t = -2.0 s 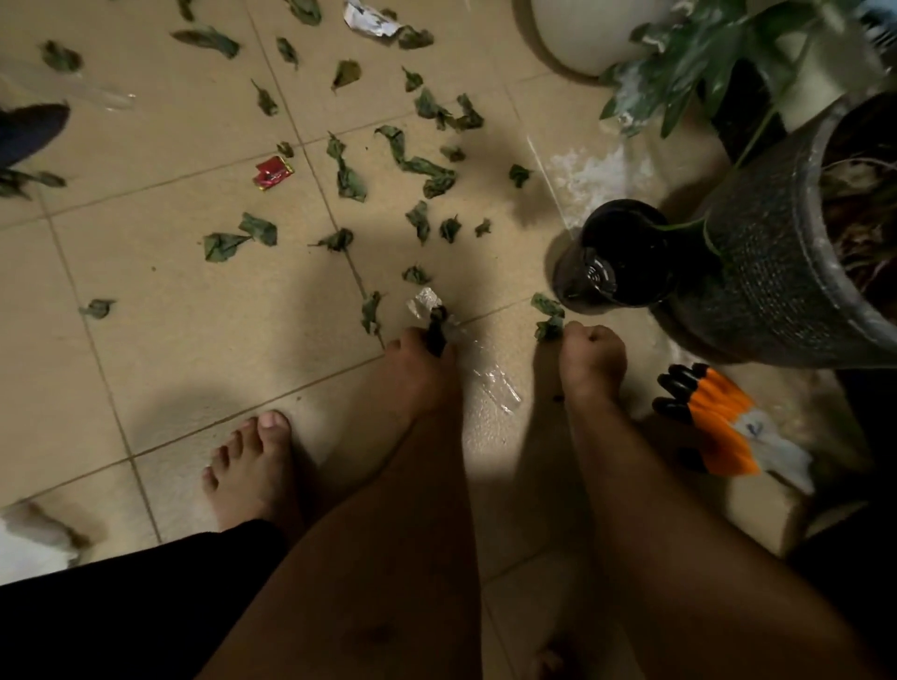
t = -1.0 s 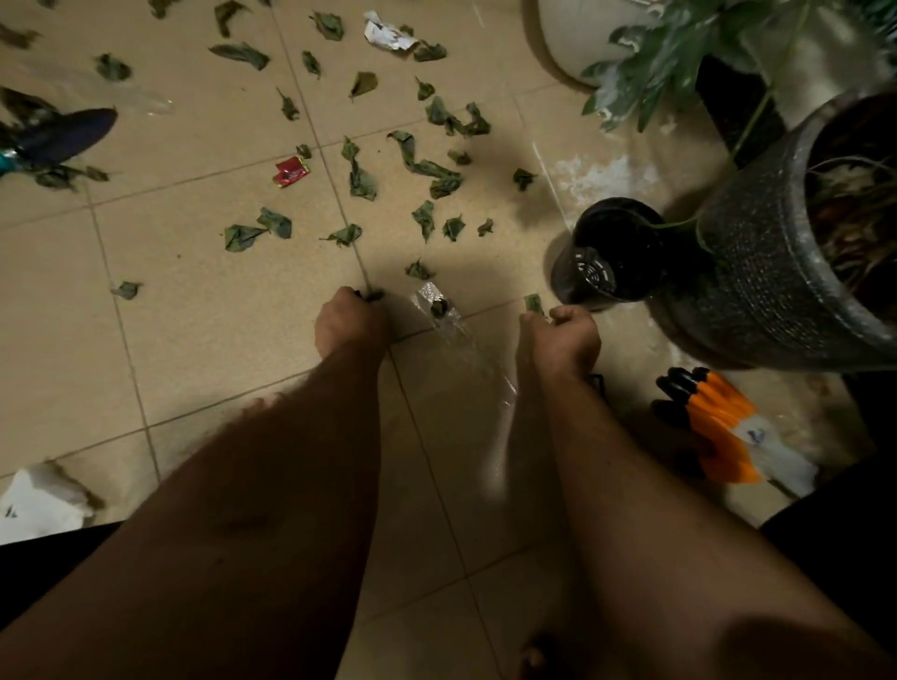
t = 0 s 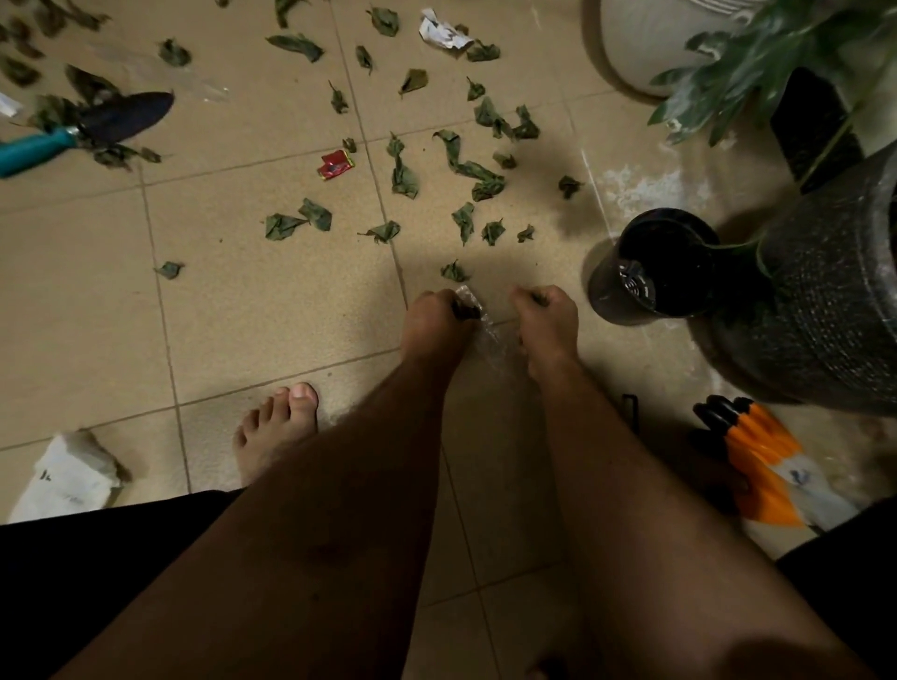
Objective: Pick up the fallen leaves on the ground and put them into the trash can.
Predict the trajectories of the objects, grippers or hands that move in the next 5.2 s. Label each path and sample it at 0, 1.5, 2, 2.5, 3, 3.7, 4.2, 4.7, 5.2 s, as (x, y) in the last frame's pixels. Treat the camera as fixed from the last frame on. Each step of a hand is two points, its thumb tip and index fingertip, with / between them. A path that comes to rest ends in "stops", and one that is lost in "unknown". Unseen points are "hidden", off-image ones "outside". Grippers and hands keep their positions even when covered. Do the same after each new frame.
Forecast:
bunch of dried green leaves: (461, 308) (464, 221) (445, 211) (439, 232) (376, 278) (380, 232) (270, 259) (238, 244) (273, 232)
bunch of dried green leaves: (538, 299) (537, 235) (564, 180) (551, 194) (496, 219) (478, 243) (421, 213) (329, 212) (358, 209)
left hand: (472, 314)/(458, 301) (467, 228)/(459, 205) (441, 214)/(453, 233) (436, 217)/(446, 231) (379, 266)/(379, 272) (391, 233)/(368, 224) (284, 258)/(276, 241) (275, 238)/(254, 244) (285, 233)/(271, 230)
right hand: (512, 285)/(516, 295) (522, 237)/(526, 237) (591, 171)/(578, 171) (537, 187)/(541, 199) (491, 224)/(502, 219) (463, 216)/(464, 221) (391, 219)/(395, 212) (310, 221)/(322, 195) (350, 205)/(348, 203)

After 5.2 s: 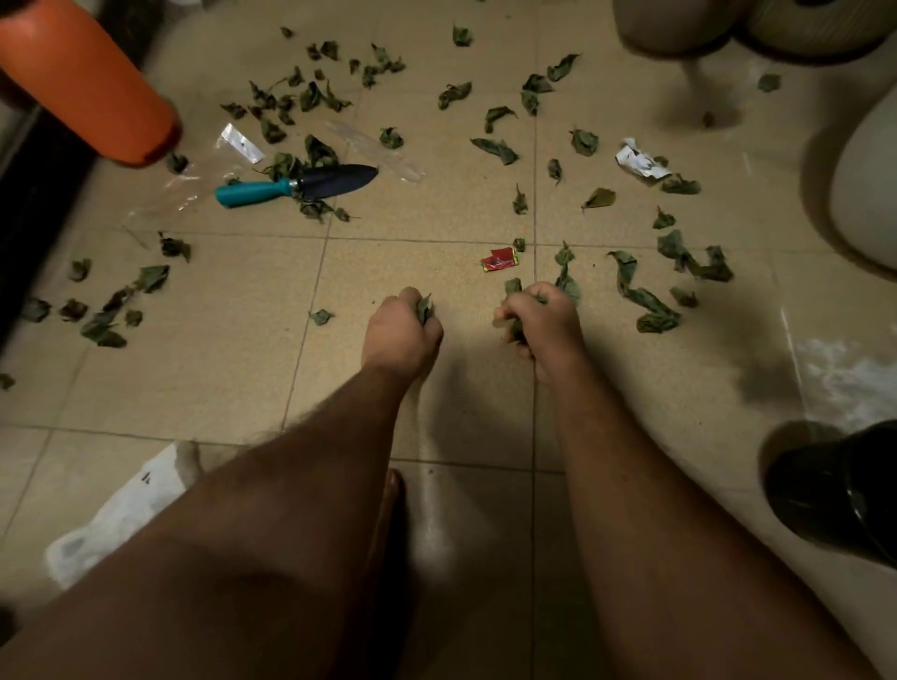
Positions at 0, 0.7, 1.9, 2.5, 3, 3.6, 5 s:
bunch of dried green leaves: (423, 308) (324, 320) (576, 296) (644, 319) (523, 270) (570, 292) (659, 283)
bunch of dried green leaves: (516, 311) (508, 342) (694, 366) (747, 339) (677, 292) (638, 271) (730, 316)
left hand: (434, 313)/(421, 305) (336, 319)/(324, 318) (596, 306)/(602, 301) (656, 322)/(635, 317) (543, 270)/(521, 258) (577, 295)/(561, 292) (670, 309)/(654, 266)
right hand: (509, 305)/(508, 304) (506, 284)/(504, 313) (704, 344)/(712, 338) (734, 326)/(743, 319) (661, 295)/(664, 302) (626, 258)/(664, 253) (723, 281)/(714, 294)

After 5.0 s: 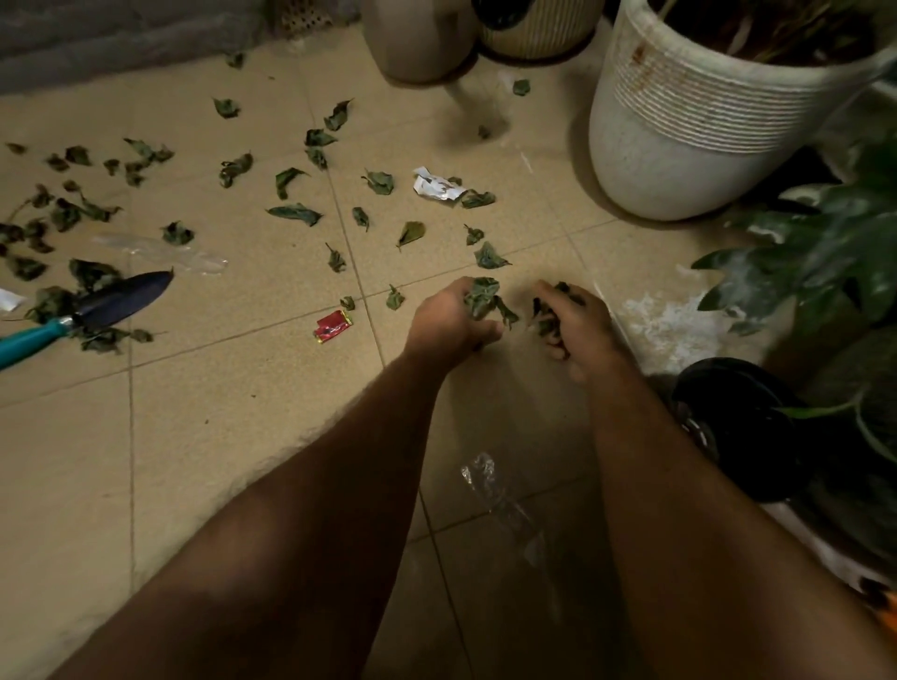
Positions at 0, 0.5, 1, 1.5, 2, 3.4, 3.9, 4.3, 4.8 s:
bunch of dried green leaves: (485, 300) (494, 312) (467, 308) (422, 320) (423, 303) (321, 234) outside hidden hidden
bunch of dried green leaves: (551, 311) (560, 333) (549, 345) (538, 346) (519, 341) (468, 291) (327, 243) hidden hidden
left hand: (502, 322)/(477, 285) (492, 326)/(479, 315) (472, 320)/(449, 307) (454, 329)/(415, 312) (434, 310)/(415, 307) (339, 229)/(338, 250) (48, 143)/(19, 121) unknown
right hand: (532, 284)/(532, 295) (555, 316)/(556, 320) (541, 320)/(538, 325) (530, 319)/(528, 328) (502, 321)/(503, 326) (450, 284)/(456, 289) (248, 207)/(238, 182) unknown

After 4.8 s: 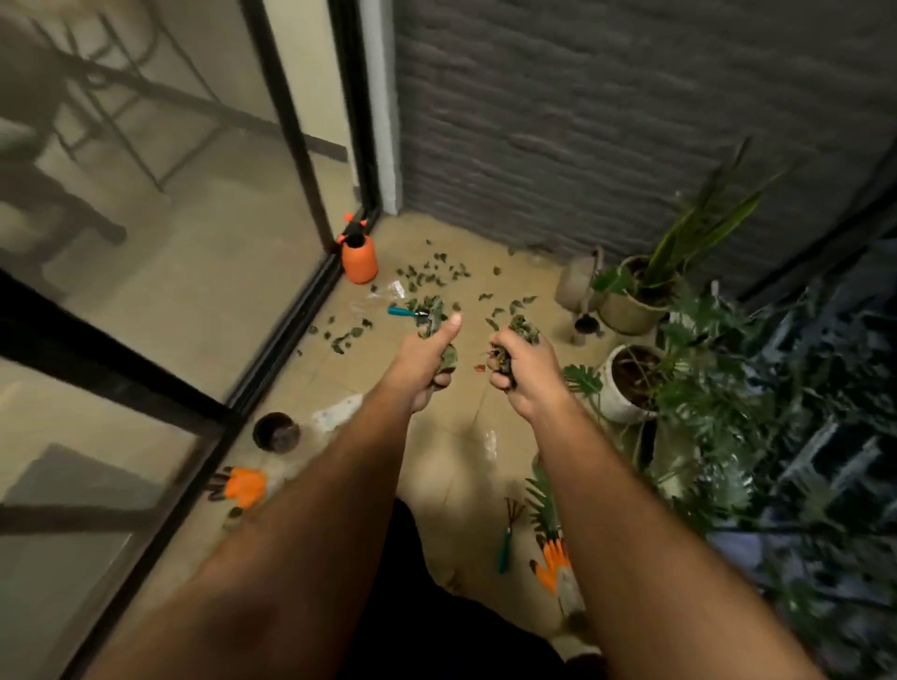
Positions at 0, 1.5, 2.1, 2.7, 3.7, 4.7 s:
bunch of dried green leaves: (436, 331) outside outside outside outside hidden
bunch of dried green leaves: (507, 351) outside outside outside outside hidden
left hand: (462, 317)/(460, 328) outside outside outside outside outside
right hand: (492, 342)/(497, 338) outside outside outside outside outside

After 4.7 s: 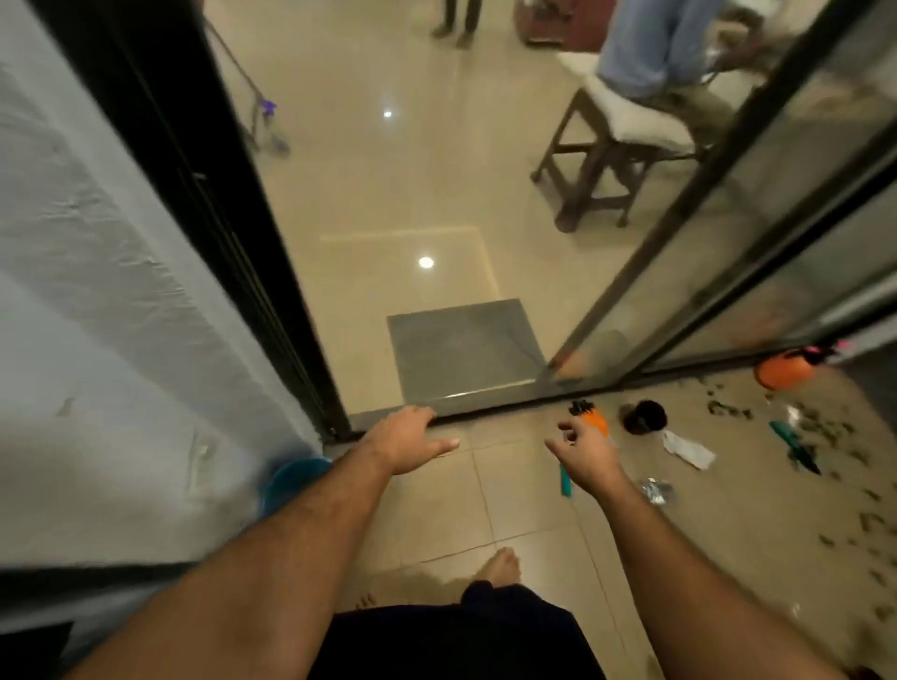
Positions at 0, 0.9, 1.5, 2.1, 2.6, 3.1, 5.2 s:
left hand: (458, 442)/(433, 418) (868, 514)/(839, 482) outside outside outside outside outside
right hand: (546, 439)/(557, 427) outside outside outside outside outside outside

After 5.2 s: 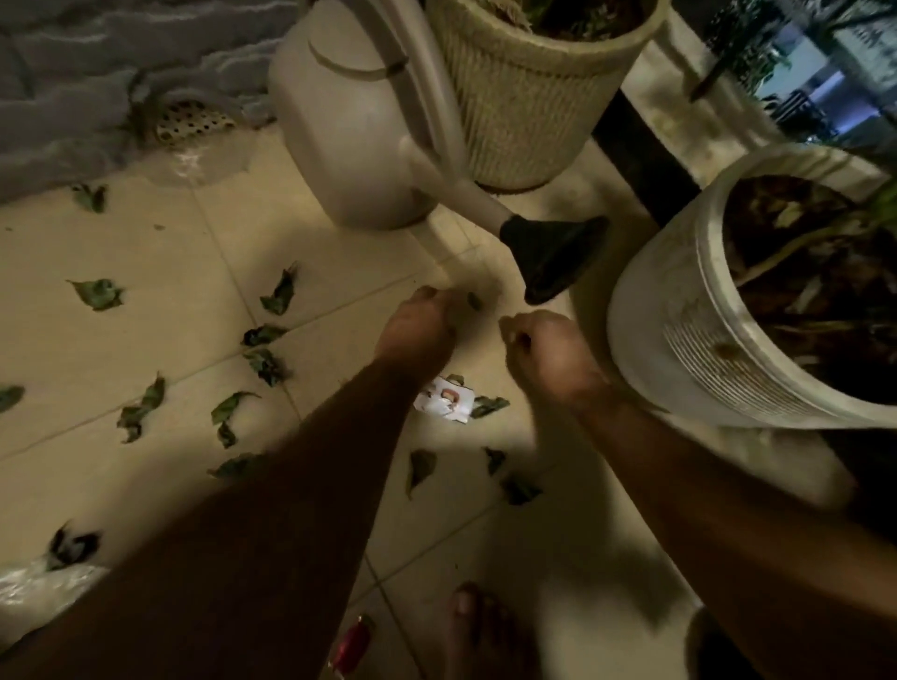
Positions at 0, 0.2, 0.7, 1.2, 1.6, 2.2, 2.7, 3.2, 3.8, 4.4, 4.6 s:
small bunch of dried leaves: hidden hidden (390, 349) (345, 408) (336, 418) (416, 469) (434, 460) (485, 466) (363, 465) (325, 455) (339, 455)
small bunch of dried leaves: (523, 341) (554, 389) (525, 411) (463, 398) (488, 398) (528, 460) (556, 503) (537, 494) (490, 442) (453, 390) (432, 418)
white paper wrapper: (446, 400) (446, 400) (446, 400) (420, 394) (435, 325) stops
left hand: (455, 324)/(460, 296) (472, 313)/(472, 291) (408, 350)/(411, 341) (364, 388)/(370, 413) (357, 411)/(357, 405) (430, 476)/(416, 467) (443, 467)/(446, 455) (489, 469)/(485, 454) (352, 450)/(369, 451) (336, 442)/(322, 437) (350, 458)/(326, 441)
right hand: (515, 337)/(504, 337) (540, 389)/(521, 378) (515, 419)/(520, 419) (449, 400)/(450, 402) (476, 384)/(479, 372) (519, 430)/(522, 445) (557, 483)/(537, 483) (515, 496)/(531, 508) (475, 421)/(464, 418) (425, 385)/(432, 400) (406, 412)/(402, 408)

